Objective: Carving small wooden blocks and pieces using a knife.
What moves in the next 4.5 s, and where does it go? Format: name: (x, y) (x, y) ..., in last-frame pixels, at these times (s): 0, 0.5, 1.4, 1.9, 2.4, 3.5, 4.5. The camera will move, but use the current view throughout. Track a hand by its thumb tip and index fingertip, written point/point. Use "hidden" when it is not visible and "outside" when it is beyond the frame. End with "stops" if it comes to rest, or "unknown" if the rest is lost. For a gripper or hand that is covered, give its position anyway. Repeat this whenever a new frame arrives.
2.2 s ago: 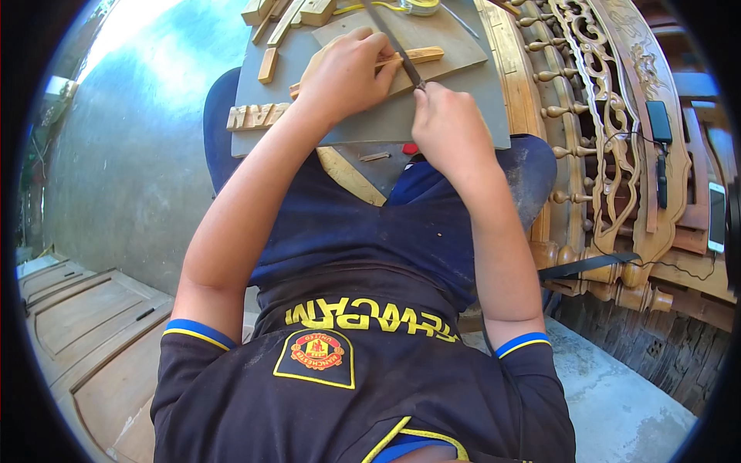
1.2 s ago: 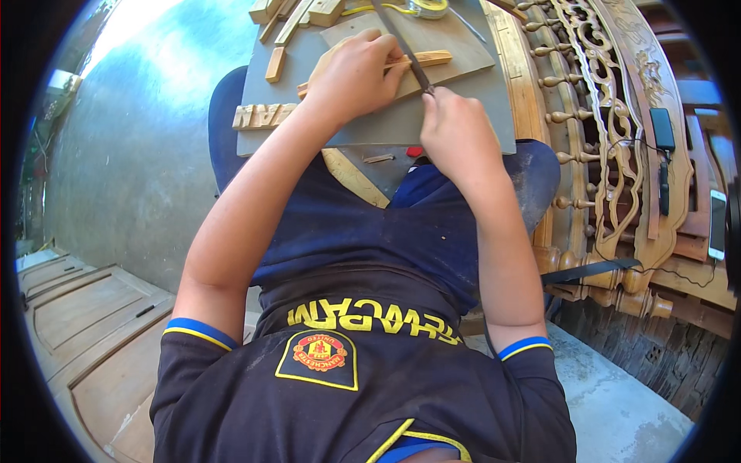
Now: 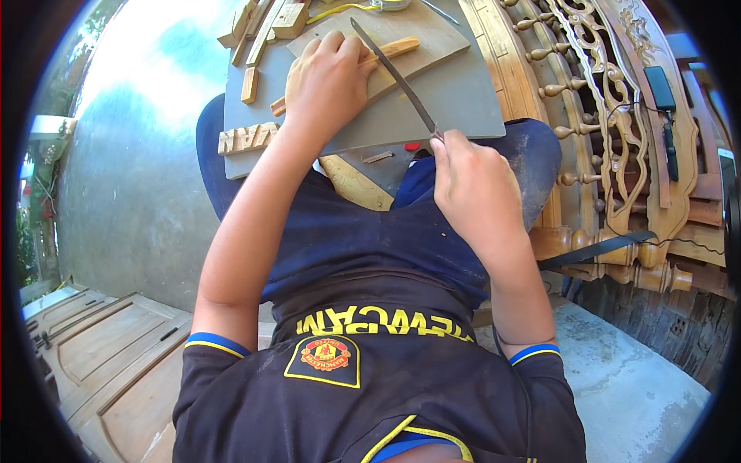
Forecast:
hacksaw blade knife with brown handle: (409, 93) (544, 81) (568, 80) (560, 82) (539, 95) (391, 79) (388, 80)
small orange wooden stick: (350, 69) (369, 99) (397, 143) (404, 172) (408, 183) (349, 79) (349, 80)
left hand: (368, 63)/(359, 56) (381, 107)/(382, 91) (408, 165)/(405, 130) (408, 192)/(409, 155) (407, 208)/(412, 167) (370, 78)/(359, 68) (373, 80)/(359, 70)
right hand: (437, 146)/(443, 154) (530, 149)/(504, 152) (462, 163)/(503, 157) (462, 195)/(510, 179) (471, 203)/(507, 183) (416, 131)/(426, 136) (416, 131)/(427, 140)

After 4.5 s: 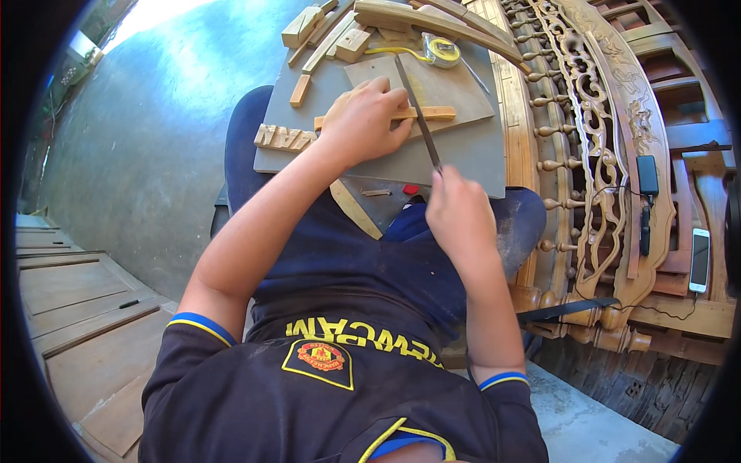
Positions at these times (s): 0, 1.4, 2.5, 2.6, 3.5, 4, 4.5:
hacksaw blade knife with brown handle: (423, 125) (414, 102) (437, 143) (431, 130) (422, 115) (420, 109) (421, 104)
left hand: (408, 121)/(399, 108) (401, 103)/(394, 94) (411, 111)/(401, 100) stops
right hand: (434, 175)/(440, 185) (427, 153)/(433, 163) (448, 192)/(454, 199) (446, 187)/(450, 196) (434, 170)/(442, 180) (438, 158)/(445, 169) (432, 150)/(439, 159)

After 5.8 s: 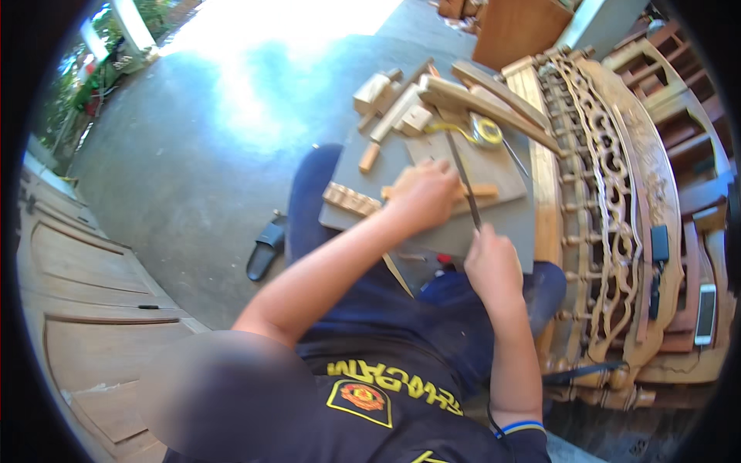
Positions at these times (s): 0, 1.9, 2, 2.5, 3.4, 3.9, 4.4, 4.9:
hacksaw blade knife with brown handle: (468, 190) (479, 221) (477, 220) (474, 214) (476, 213) (584, 208) (551, 196) (551, 193)
small orange wooden stick: (442, 190) (441, 181) (437, 182) (439, 184) (446, 190) (406, 119) (322, 126) hidden
left hand: (458, 197)/(447, 187) (458, 184)/(448, 176) (455, 186)/(446, 178) (455, 187)/(447, 178) (461, 196)/(454, 187) (405, 128)/(397, 127) (337, 106)/(342, 116) (349, 124)/(361, 129)
right hand: (477, 233)/(482, 242) (482, 265)/(485, 274) (484, 272)/(487, 280) (478, 263)/(482, 273) (477, 259)/(483, 269) (563, 238)/(555, 252) (524, 235)/(533, 234) (528, 227)/(538, 227)

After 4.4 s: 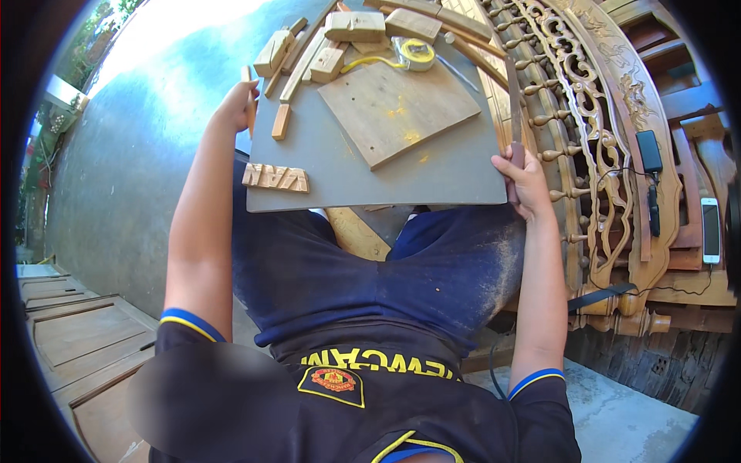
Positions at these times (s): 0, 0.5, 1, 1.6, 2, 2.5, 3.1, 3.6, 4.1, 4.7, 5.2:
hacksaw blade knife with brown handle: (515, 110) (514, 107) (522, 116) (527, 46) (486, 22) (528, 41) hidden (227, 192) outside outside outside
small orange wooden stick: (249, 102) hidden hidden hidden (261, 105) (279, 84) (275, 69) (279, 60) (275, 58) (274, 66) (252, 86)
small gray work table: (373, 110) (380, 122) (384, 128) (383, 133) (383, 136) (392, 143) (380, 129) stops
long pale curved wooden bar: (480, 63) (480, 63) (480, 63) (493, 67) (488, 73) (497, 69) outside (298, 59) (304, 90) stops
wide curved plank with drawn pattern: (438, 13) (438, 13) (438, 13) (438, 13) (438, 13) (438, 13) (438, 13) (438, 13) (443, 21) outside (345, 45)
left hand: (258, 77)/(267, 85) (276, 90)/(291, 91) unknown
right hand: (492, 159)/(504, 156) (495, 149)/(508, 147) (498, 162)/(510, 159) (507, 93)/(516, 80) (501, 83)/(493, 70) (511, 109)/(518, 100) outside (304, 133)/(298, 125) (454, 28)/(459, 14) (448, 0)/outside (398, 36)/(408, 18)

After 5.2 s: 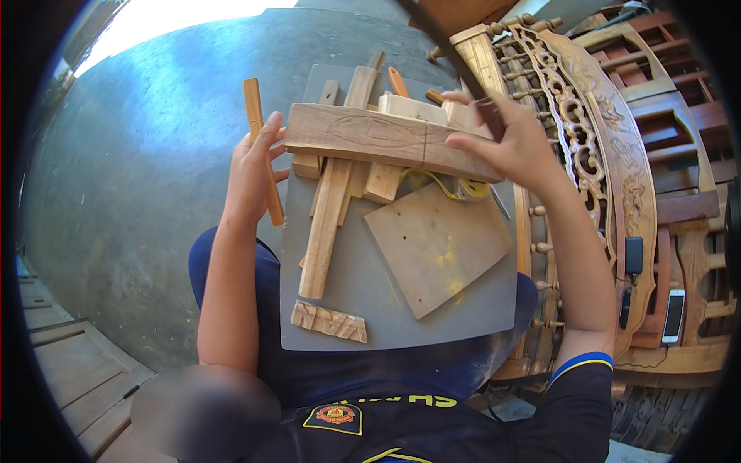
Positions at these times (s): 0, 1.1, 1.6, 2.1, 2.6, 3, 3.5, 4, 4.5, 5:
hacksaw blade knife with brown handle: (452, 56) hidden hidden hidden hidden (528, 211) (517, 233) (551, 240) (478, 318) (448, 321)
small orange wooden stick: (261, 153) (254, 171) hidden hidden hidden hidden hidden (188, 198) (394, 299) (399, 293)
wide curved plank with drawn pattern: (391, 139) (415, 164) stops
left hand: (268, 113)/(280, 132) (235, 125)/(270, 150) (293, 139)/(319, 152) (306, 131)/(331, 142) (302, 124)/(329, 135) (295, 134)/(328, 137) (282, 162)/(312, 176) (201, 172)/(218, 176) (416, 300)/(416, 288) (423, 292)/(416, 280)

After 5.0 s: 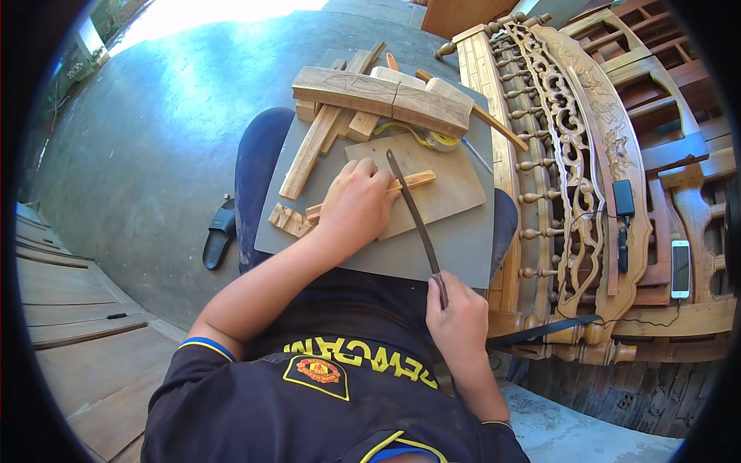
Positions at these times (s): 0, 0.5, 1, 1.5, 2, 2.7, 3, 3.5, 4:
hacksaw blade knife with brown handle: (418, 222) (418, 217) (421, 227) (432, 231) (431, 231) (420, 211) (432, 240) (428, 232) (422, 222)
small orange wooden stick: (372, 193) (369, 182) (378, 197) (383, 196) stops
right hand: (433, 280)/(439, 273) (437, 277)/(441, 272) (438, 288)/(441, 264) (448, 294)/(450, 268) (445, 291)/(451, 266) (433, 276)/(439, 250) (446, 303)/(451, 280) (442, 297)/(448, 274) (438, 287)/(444, 265)

